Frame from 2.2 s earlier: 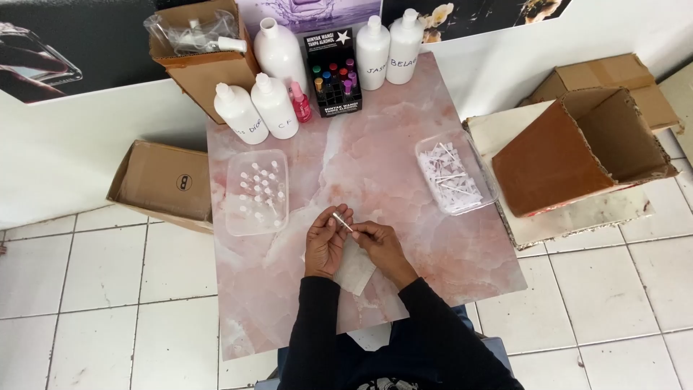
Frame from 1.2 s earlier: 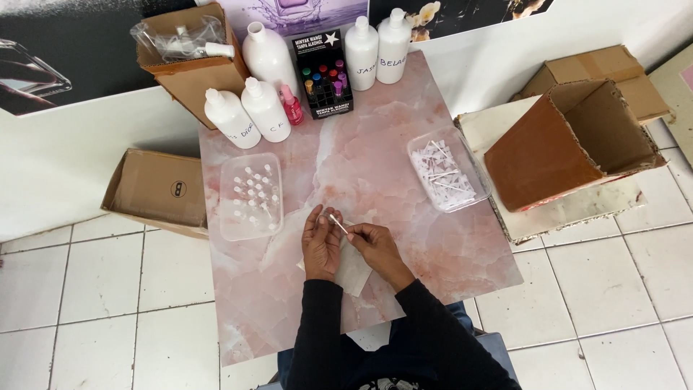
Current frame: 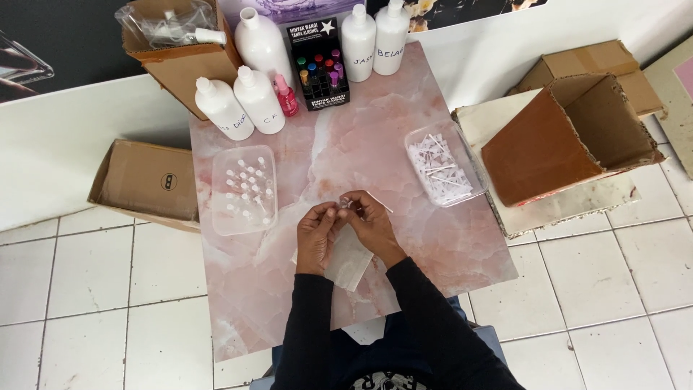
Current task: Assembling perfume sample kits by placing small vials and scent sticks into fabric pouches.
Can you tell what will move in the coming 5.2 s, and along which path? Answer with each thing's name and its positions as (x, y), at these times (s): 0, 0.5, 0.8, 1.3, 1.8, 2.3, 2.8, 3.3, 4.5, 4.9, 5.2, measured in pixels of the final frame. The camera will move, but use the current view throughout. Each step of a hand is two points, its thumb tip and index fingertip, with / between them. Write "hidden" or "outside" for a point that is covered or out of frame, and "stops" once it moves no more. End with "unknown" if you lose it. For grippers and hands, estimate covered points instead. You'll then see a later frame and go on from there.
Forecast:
cream fabric cloth: (349, 258) (346, 241) (349, 226) (344, 219) (344, 212) stops
small clear glass vial: (343, 205) (353, 215) (352, 211) (345, 214) (342, 211) (342, 211) (342, 211) (342, 211) (342, 211) (341, 215) (340, 217)
small white vial cap: hidden hidden hidden hidden hidden hidden hidden hidden (356, 183) (345, 201) (340, 209)
left hand: (335, 207)/(335, 203) (331, 230)/(339, 209) (336, 219)/(335, 210) (329, 219)/(334, 206) (322, 219)/(322, 207) (367, 209)/(369, 206) (446, 189)/(447, 171) (446, 180)/(447, 171) (327, 203)/(332, 191) (355, 222)/(336, 201) (346, 218)/(341, 208)
right hand: (339, 211)/(340, 196) (349, 219)/(350, 208) (348, 213)/(350, 201) (341, 217)/(344, 204) (341, 222)/(347, 199) (395, 207)/(391, 201) (447, 174)/(448, 174) (451, 170)/(447, 163) (352, 189)/(351, 176) (345, 203)/(341, 196) (344, 208)/(338, 201)

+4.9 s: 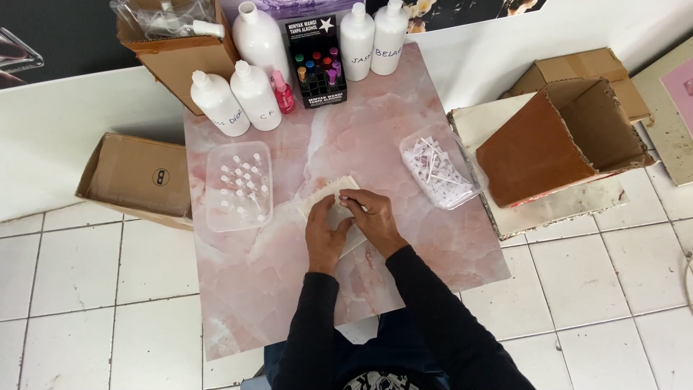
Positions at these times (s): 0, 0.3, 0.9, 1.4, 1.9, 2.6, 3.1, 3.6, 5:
small white vial cap: (343, 197) (338, 206) (334, 207) (335, 206) (334, 208) (335, 207) (335, 210) (333, 210) (327, 211)
right hand: (343, 199)/(339, 192) (341, 204)/(336, 197) (340, 208)/(333, 207) (339, 209)/(334, 211) (337, 210)/(335, 209) (339, 210)/(336, 213) (337, 210)/(336, 214) (339, 212)/(335, 207) (333, 212)/(330, 210)

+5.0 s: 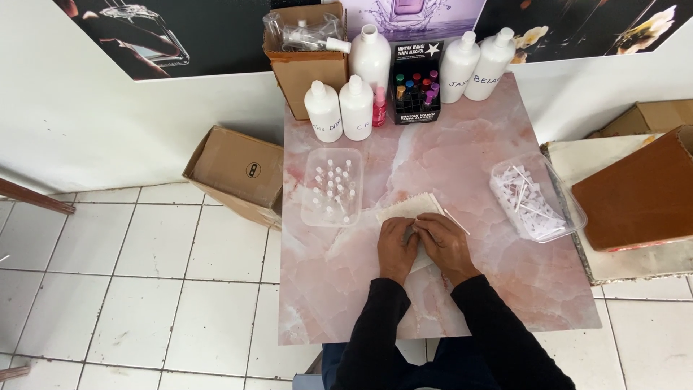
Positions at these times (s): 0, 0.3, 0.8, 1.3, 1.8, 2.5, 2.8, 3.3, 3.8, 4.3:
small clear glass vial: (410, 231) (411, 231) (411, 219) (330, 207) (314, 211) (316, 215) stops
small white vial cap: (414, 223) (414, 224) (410, 212) (327, 203) (313, 207) (315, 212) (316, 214) stops
left hand: (417, 232)/(415, 222) (415, 232)/(416, 224) (416, 233)/(399, 211) (345, 253)/(345, 247) (313, 215)/(314, 209) (316, 212)/(317, 206) (341, 208)/(343, 201) (619, 196)/(631, 192) outside outside
right hand: (417, 225)/(415, 223) (418, 225)/(416, 225) (414, 216)/(413, 214) (326, 207)/(327, 202) (319, 213)/(318, 212) (324, 219)/(320, 210) (362, 210)/(355, 203) outside (669, 193)/(676, 211) (655, 189)/(668, 203)

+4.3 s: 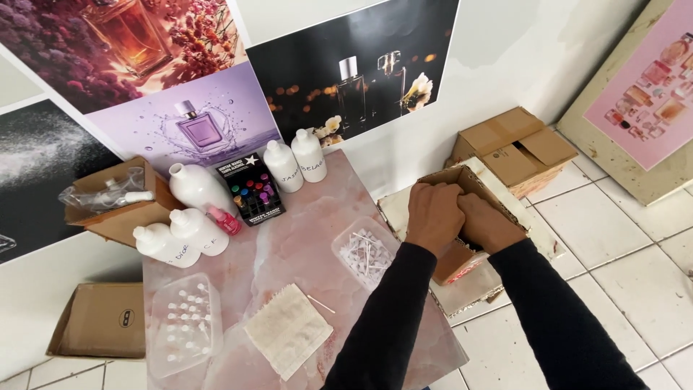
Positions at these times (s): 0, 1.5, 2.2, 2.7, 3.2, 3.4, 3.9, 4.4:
cream fabric cloth: (288, 330) (288, 330) (288, 330) (288, 330) (289, 331) (295, 331) (270, 352) (288, 355)
small clear glass vial: hidden (353, 281) (270, 339) (268, 343) (263, 350) stops
left hand: (457, 198)/(461, 195) (362, 283)/(353, 263) (271, 345)/(266, 334) (273, 339)/(266, 329) (273, 341)/(266, 330) (271, 341)/(266, 329) (276, 343)/(272, 331) (274, 345)/(269, 335)
right hand: (450, 218)/(462, 228) (349, 284)/(347, 272) (277, 333)/(267, 333) (281, 345)/(274, 346) (299, 327)/(310, 310) (309, 330)/(317, 318) (270, 336)/(263, 342) (269, 334)/(271, 328)

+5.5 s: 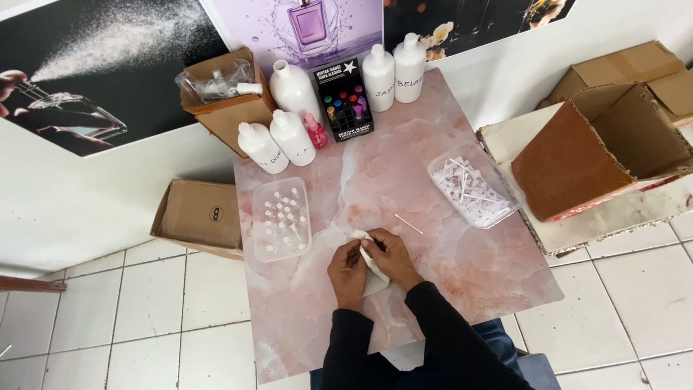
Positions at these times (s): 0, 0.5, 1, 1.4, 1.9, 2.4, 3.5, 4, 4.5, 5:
left hand: (365, 251)/(359, 239) (359, 248)/(351, 237) (347, 246)/(343, 232) (362, 249)/(356, 239) (361, 248)/(357, 237) (359, 252)/(358, 241) (363, 253)/(359, 243) (360, 250)/(351, 241) stops
right hand: (362, 239)/(358, 236) (360, 250)/(361, 230) (365, 242)/(360, 239) (355, 252)/(357, 239) (382, 229)/(367, 236) (363, 245)/(359, 241) (365, 237)/(361, 241) (363, 242)/(356, 240) (364, 244)/(359, 244) (375, 237)/(363, 231)

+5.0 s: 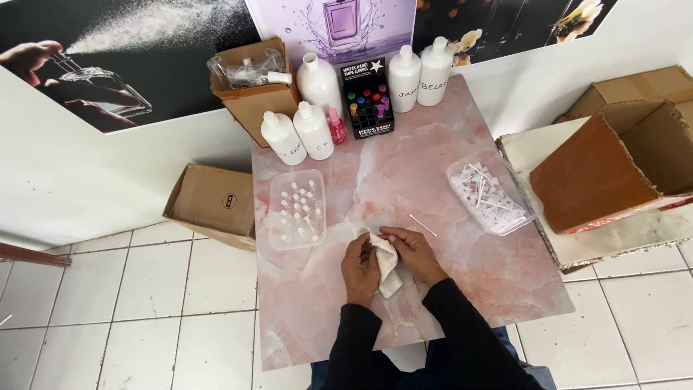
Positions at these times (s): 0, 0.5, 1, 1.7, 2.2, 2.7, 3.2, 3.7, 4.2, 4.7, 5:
left hand: (373, 250)/(368, 236) (369, 249)/(364, 232) (375, 246)/(372, 234) (371, 244)/(364, 235) (369, 243)/(359, 230) (364, 244)/(371, 249) (365, 235)/(373, 257) (364, 241)/(373, 243) (372, 246)/(373, 233) (380, 251)/(375, 243) (374, 247)/(370, 235)
right hand: (392, 236)/(380, 229) (378, 249)/(372, 236) (373, 257)/(371, 232) (380, 247)/(372, 242) (385, 241)/(377, 238) (378, 241)/(368, 237) (379, 252)/(375, 244) (380, 248)/(374, 242) (378, 243)/(374, 248) (382, 237)/(380, 239) (380, 241)/(382, 242)

